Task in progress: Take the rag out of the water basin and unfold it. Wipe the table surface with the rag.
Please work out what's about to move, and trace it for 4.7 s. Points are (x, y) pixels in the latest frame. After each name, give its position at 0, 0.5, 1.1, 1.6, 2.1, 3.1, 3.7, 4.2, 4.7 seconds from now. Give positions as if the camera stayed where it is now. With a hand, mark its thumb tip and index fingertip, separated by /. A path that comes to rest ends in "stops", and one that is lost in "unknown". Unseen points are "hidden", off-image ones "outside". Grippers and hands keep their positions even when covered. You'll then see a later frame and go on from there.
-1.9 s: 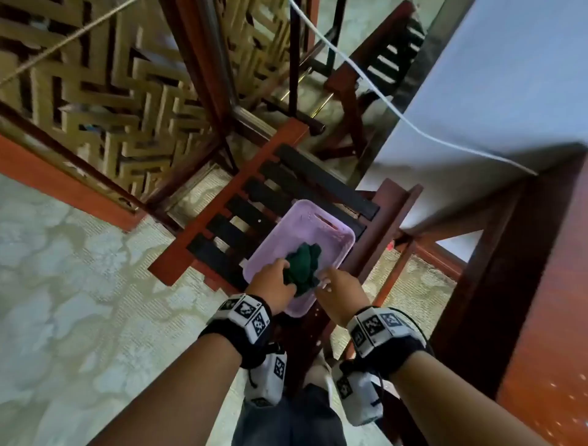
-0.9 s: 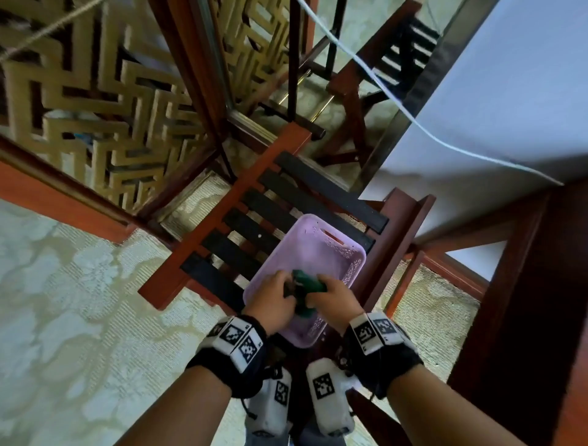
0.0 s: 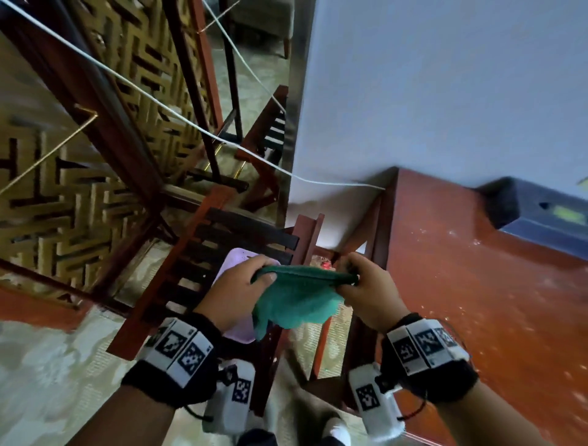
green rag: (298, 294) (390, 283) (456, 249) (498, 192) (455, 251) (431, 258) (435, 236) (430, 243) (426, 275)
left hand: (273, 273)/(281, 273) (333, 255)/(349, 257) (413, 199)/(413, 200) (439, 169)/(443, 166) (405, 266)/(414, 270) (404, 341)/(389, 300) (401, 309)/(394, 279) (400, 314)/(395, 285) (400, 331)/(393, 296)
right hand: (337, 287)/(343, 280) (443, 277)/(449, 279) (533, 247)/(542, 237) (574, 203)/(580, 197) (505, 295)/(507, 292) (423, 252)/(424, 231) (417, 226)/(421, 207) (409, 238)/(410, 216) (403, 268)/(405, 243)

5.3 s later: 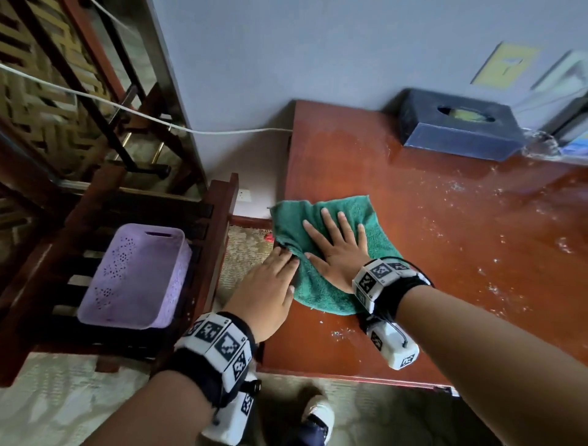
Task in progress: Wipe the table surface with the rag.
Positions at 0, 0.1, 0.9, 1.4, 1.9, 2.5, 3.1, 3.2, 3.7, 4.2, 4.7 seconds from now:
green rag: (333, 251) (333, 259) (348, 315) (354, 314) (370, 328) (387, 329) (403, 315) (404, 313) (406, 291) (397, 259) (397, 240)
left hand: (294, 280)/(299, 249) (285, 277)/(301, 261) (292, 242)/(308, 230) (301, 247)/(312, 232) (328, 246)/(325, 217) (339, 259)/(328, 229) (339, 261)/(328, 230) (339, 262)/(328, 231) (338, 261)/(328, 230) (336, 263)/(327, 230) (345, 235)/(340, 202)
right hand: (306, 251)/(304, 219) (305, 260)/(304, 227) (312, 330)/(303, 288) (304, 312)/(302, 271) (315, 349)/(302, 313) (350, 339)/(334, 311) (370, 311)/(355, 282) (372, 309)/(354, 280) (369, 279)/(352, 253) (362, 249)/(344, 224) (359, 226)/(347, 203)

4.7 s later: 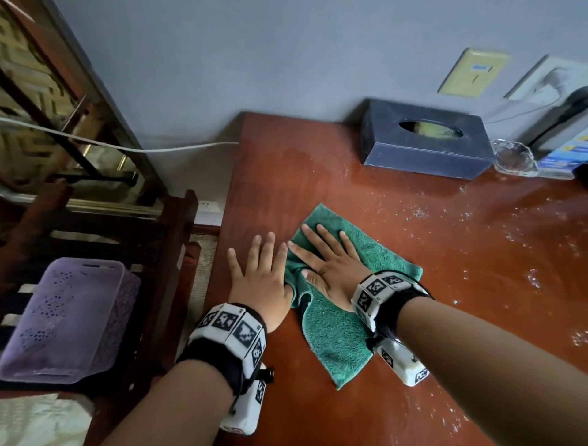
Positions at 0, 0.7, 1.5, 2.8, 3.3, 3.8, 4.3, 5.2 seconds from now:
green rag: (344, 285) (336, 240) (316, 199) (348, 214) (368, 211) (379, 212) (387, 222) (405, 279)
left hand: (287, 280)/(283, 240) (298, 267)/(282, 231) (294, 267)/(279, 253) (300, 271)/(287, 235) (299, 272)/(285, 235) (299, 272)/(285, 235) (300, 270)/(287, 234) (339, 302)/(324, 261)
right hand: (302, 269)/(290, 242) (303, 220)/(295, 194) (291, 177)/(290, 155) (335, 203)/(338, 178) (355, 197)/(359, 173) (368, 198)/(375, 175) (374, 211)/(389, 189) (384, 270)/(406, 242)

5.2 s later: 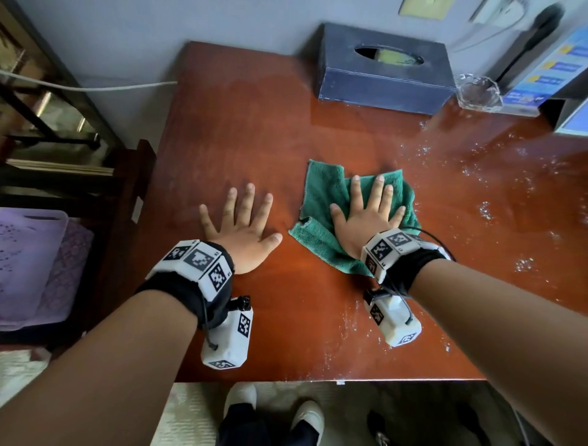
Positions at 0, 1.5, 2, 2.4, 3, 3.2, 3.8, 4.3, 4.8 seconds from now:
green rag: (355, 213) (347, 307) (338, 334) (342, 332) (383, 333) (395, 329) (412, 325) (422, 313) (415, 279)
left hand: (281, 234)/(269, 195) (283, 234)/(269, 196) (282, 234)/(269, 196) (283, 232)/(269, 195) (340, 219)/(334, 183) (354, 218)/(349, 184) (359, 222)/(350, 190) (359, 222)/(349, 189) (354, 220)/(349, 189)
right hand: (333, 204)/(357, 176) (307, 284)/(337, 262) (292, 318)/(321, 287) (294, 338)/(314, 294) (343, 352)/(341, 304) (359, 347)/(351, 303) (379, 341)/(366, 297) (388, 323)/(373, 280) (378, 278)/(360, 243)

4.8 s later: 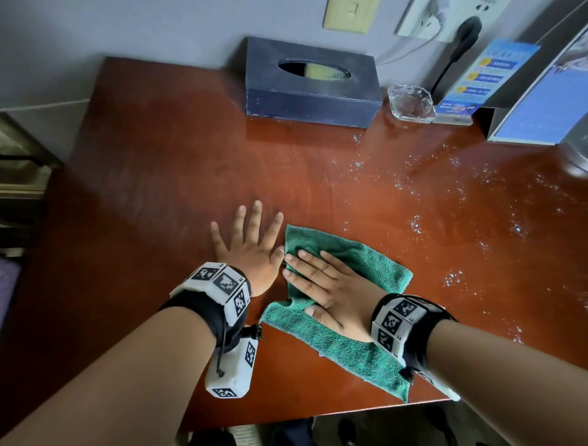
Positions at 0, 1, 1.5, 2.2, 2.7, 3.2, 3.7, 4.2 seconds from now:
green rag: (342, 303) (340, 230) (326, 200) (319, 183) (328, 178) (347, 180) (357, 182) (371, 198)
right hand: (304, 304)/(288, 268) (300, 228)/(285, 197) (291, 194)/(278, 165) (284, 168)/(278, 140) (301, 156)/(301, 130) (324, 155)/(328, 129) (338, 154)/(351, 131) (349, 169)/(370, 148)

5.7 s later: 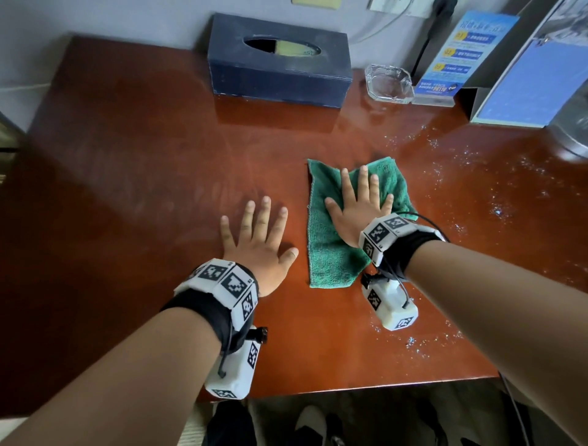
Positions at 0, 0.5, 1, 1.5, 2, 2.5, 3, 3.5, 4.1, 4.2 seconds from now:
green rag: (355, 217) (359, 244) (366, 273) (374, 302) (386, 323) (385, 328) (395, 338) (424, 342) (390, 341) (375, 342)
left hand: (295, 244)/(282, 206) (296, 245)/(281, 208) (296, 245)/(282, 207) (296, 241)/(281, 205) (297, 241)/(281, 204) (297, 241)/(280, 205) (317, 239)/(303, 198) (360, 242)/(348, 207) (339, 211)/(341, 194) (332, 212)/(333, 195)
right hand: (328, 197)/(344, 169) (334, 222)/(359, 192) (339, 249)/(366, 217) (343, 277)/(368, 241) (355, 309)/(372, 263) (350, 325)/(367, 285) (363, 358)/(364, 312) (403, 364)/(385, 322) (337, 349)/(313, 304) (312, 372)/(295, 317)

